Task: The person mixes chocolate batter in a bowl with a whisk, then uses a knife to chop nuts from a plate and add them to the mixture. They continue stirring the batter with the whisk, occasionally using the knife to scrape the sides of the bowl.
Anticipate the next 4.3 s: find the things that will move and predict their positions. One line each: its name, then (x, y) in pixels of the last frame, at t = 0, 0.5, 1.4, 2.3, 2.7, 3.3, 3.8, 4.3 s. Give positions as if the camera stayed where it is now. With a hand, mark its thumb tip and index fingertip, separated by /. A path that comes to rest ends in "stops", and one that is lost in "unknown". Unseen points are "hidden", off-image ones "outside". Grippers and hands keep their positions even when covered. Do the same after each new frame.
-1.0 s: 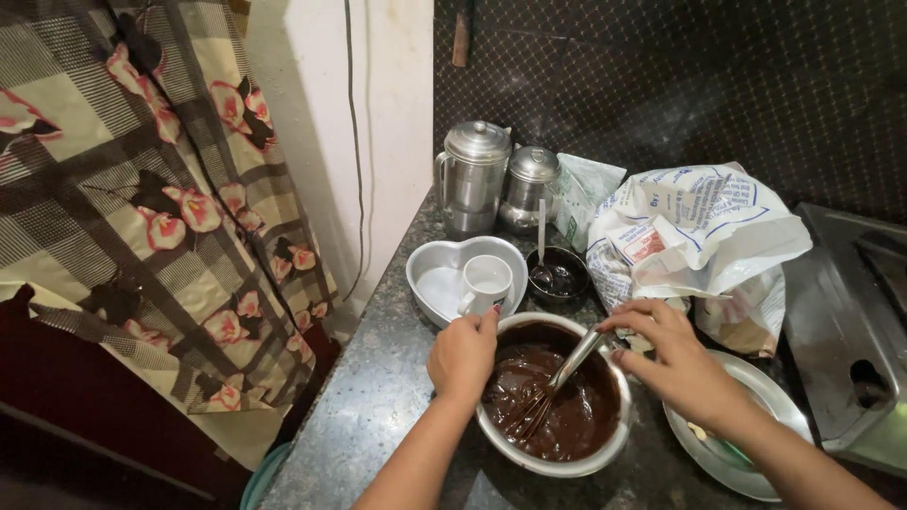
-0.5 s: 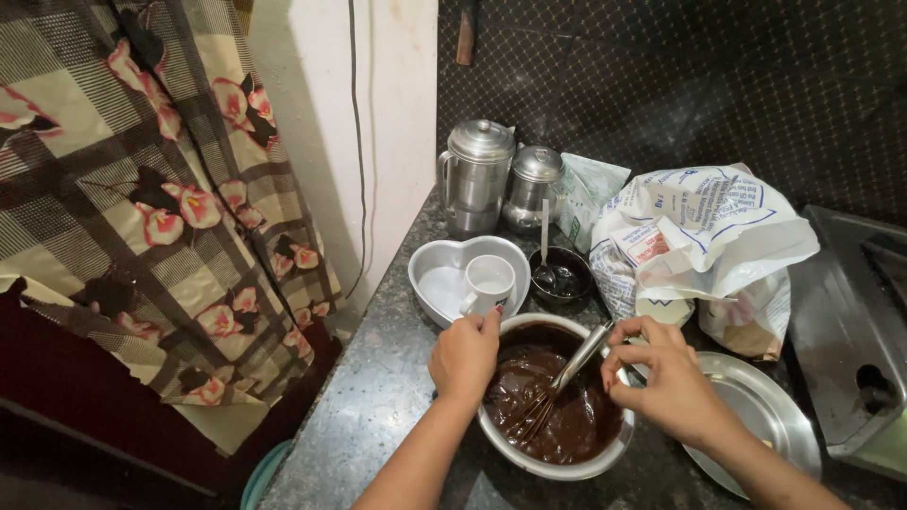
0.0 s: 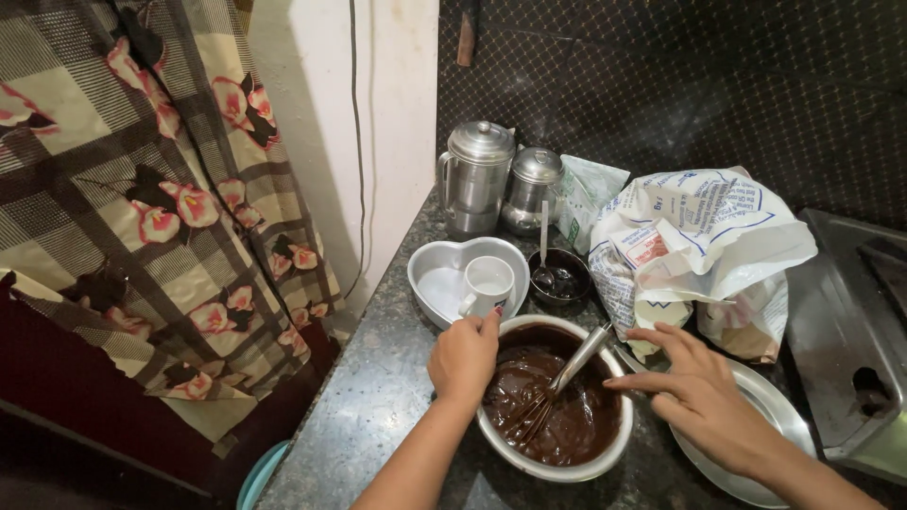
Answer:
metal wire whisk: (558, 384) (558, 384) (579, 353) (534, 394) (530, 363) (520, 361) (571, 349) (581, 391)
right hand: (664, 405)/(614, 389) (613, 385)/(633, 370) (606, 283)/(601, 309) (551, 354)/(565, 395) (534, 276)/(533, 317) (526, 276)/(526, 315) (581, 284)/(585, 323) (601, 332)/(615, 374)

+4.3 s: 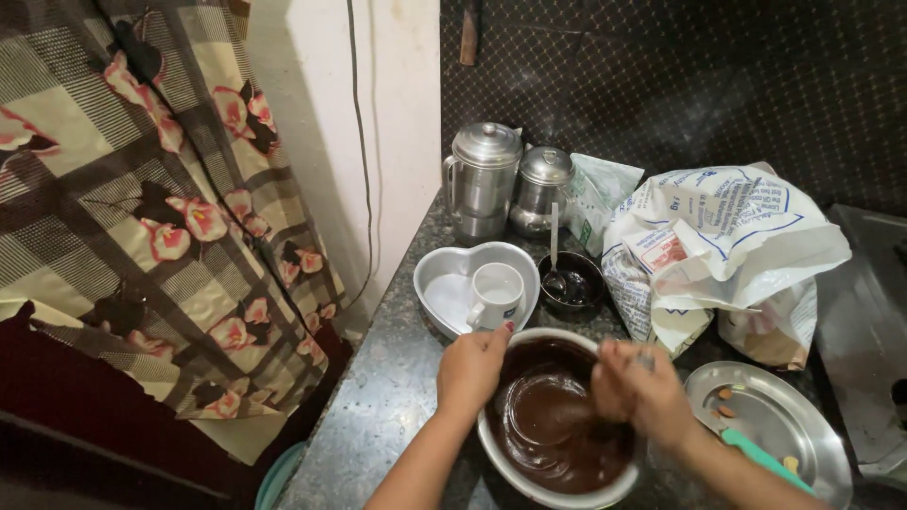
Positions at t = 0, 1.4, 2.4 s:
metal wire whisk: (594, 402) (629, 376) (573, 433)
right hand: (613, 343)/(629, 387) (682, 273)/(688, 337) (583, 378)/(592, 418)

